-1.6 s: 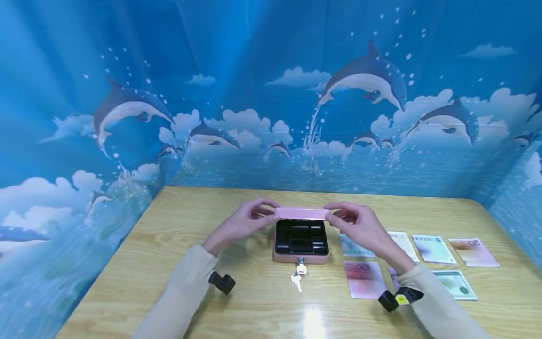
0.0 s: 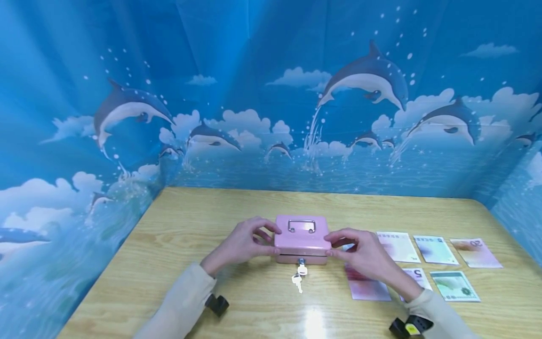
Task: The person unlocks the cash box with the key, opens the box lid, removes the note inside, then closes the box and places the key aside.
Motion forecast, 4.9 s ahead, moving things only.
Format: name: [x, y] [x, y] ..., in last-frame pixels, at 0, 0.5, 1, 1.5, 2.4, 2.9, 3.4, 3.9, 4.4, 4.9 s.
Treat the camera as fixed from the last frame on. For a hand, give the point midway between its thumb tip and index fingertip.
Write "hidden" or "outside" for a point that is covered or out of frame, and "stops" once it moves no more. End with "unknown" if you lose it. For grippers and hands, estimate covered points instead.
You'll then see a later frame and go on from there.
left hand: [279, 244] [279, 246] [281, 232] stops
right hand: [326, 246] [324, 250] [325, 252] [310, 272] [300, 274] [298, 279] [303, 281] [304, 282] [305, 281] [299, 278]

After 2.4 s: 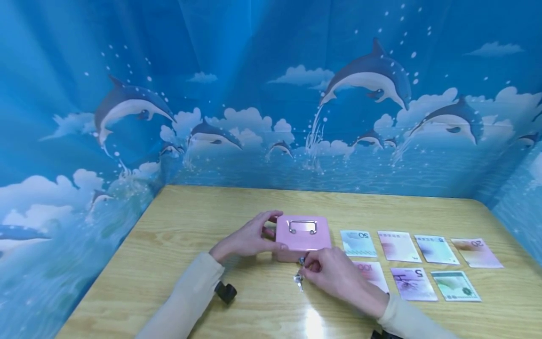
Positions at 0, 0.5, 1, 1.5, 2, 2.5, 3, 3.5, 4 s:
right hand: [301, 273] [299, 278] [304, 280] [305, 281] [306, 280] [300, 277] [302, 276] [304, 277] [302, 286]

